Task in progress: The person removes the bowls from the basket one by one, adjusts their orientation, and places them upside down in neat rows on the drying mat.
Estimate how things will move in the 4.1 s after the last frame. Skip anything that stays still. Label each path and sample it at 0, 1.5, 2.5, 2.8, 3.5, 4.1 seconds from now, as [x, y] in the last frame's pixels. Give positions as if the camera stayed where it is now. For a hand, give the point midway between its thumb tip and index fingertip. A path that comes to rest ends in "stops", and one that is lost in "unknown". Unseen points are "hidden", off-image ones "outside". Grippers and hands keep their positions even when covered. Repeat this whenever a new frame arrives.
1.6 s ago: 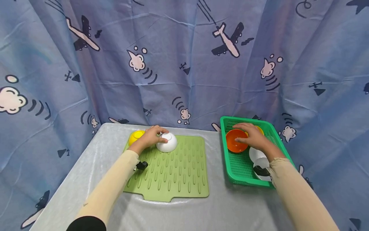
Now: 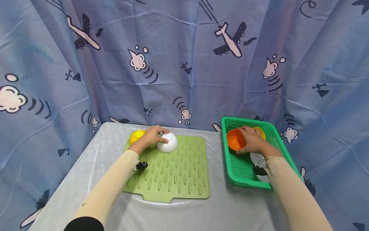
orange bowl: [236, 140] [215, 143] [189, 164] [186, 167] stops
left hand: [176, 137] [175, 136] [180, 152] [184, 160] [181, 168] [180, 165]
right hand: [242, 140] [221, 142] [196, 163] [193, 166] stops

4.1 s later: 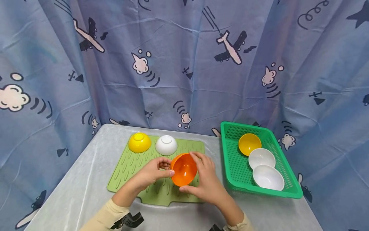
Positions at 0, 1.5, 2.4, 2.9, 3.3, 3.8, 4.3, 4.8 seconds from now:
orange bowl: [184, 170] [185, 162] [187, 157] [183, 147] [186, 143] [189, 143] [191, 144] [191, 146]
left hand: [180, 168] [184, 163] [183, 158] [181, 147] [184, 142] [188, 142] [190, 142] [191, 145]
right hand: [191, 169] [198, 162] [201, 157] [198, 148] [199, 146] [202, 147] stops

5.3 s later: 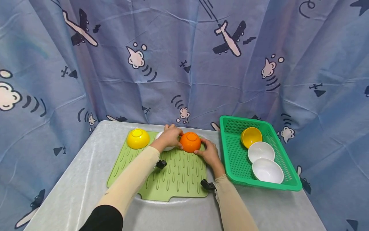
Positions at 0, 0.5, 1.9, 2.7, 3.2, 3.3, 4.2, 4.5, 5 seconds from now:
left hand: [190, 142] [194, 138] [199, 138] stops
right hand: [203, 145] [204, 145] [199, 143] [256, 146] [267, 163] [269, 164] [272, 171] [271, 172] [270, 171]

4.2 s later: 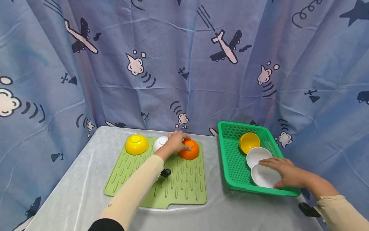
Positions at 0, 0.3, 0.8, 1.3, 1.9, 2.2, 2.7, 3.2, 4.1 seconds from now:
white bowl: [266, 176] [266, 175] [264, 176] [261, 175] [262, 169] [259, 163] [248, 163] [233, 166] [198, 173]
left hand: [197, 145] [198, 145] [197, 145] [197, 144] [197, 144] [196, 143] [195, 143] [195, 148] [183, 173]
right hand: [271, 175] [270, 176] [268, 176] [265, 175] [265, 168] [262, 162] [252, 162] [238, 164] [203, 173]

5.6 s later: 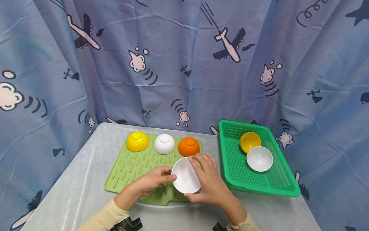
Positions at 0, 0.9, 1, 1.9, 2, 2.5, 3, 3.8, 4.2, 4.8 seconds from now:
white bowl: [186, 175] [185, 169] [184, 167] [183, 168] [183, 167] [180, 166] [168, 164] [140, 162] [132, 160] [129, 161]
left hand: [185, 175] [183, 168] [182, 168] [181, 170] [180, 167] [178, 166] [166, 164] [139, 161] [131, 159] [129, 161]
right hand: [193, 176] [196, 169] [198, 167] [197, 168] [197, 167] [196, 167] [182, 165] [154, 162] [146, 160] [144, 161]

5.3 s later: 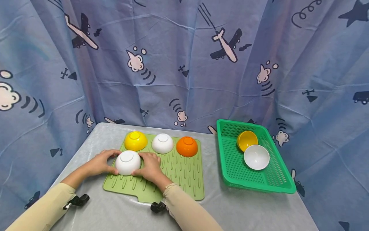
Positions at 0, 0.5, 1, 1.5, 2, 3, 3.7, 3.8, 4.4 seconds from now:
left hand: [128, 162] [129, 158] [136, 156] stops
right hand: [142, 163] [142, 163] [142, 163] [144, 161] [167, 146] [253, 147] [261, 157] stops

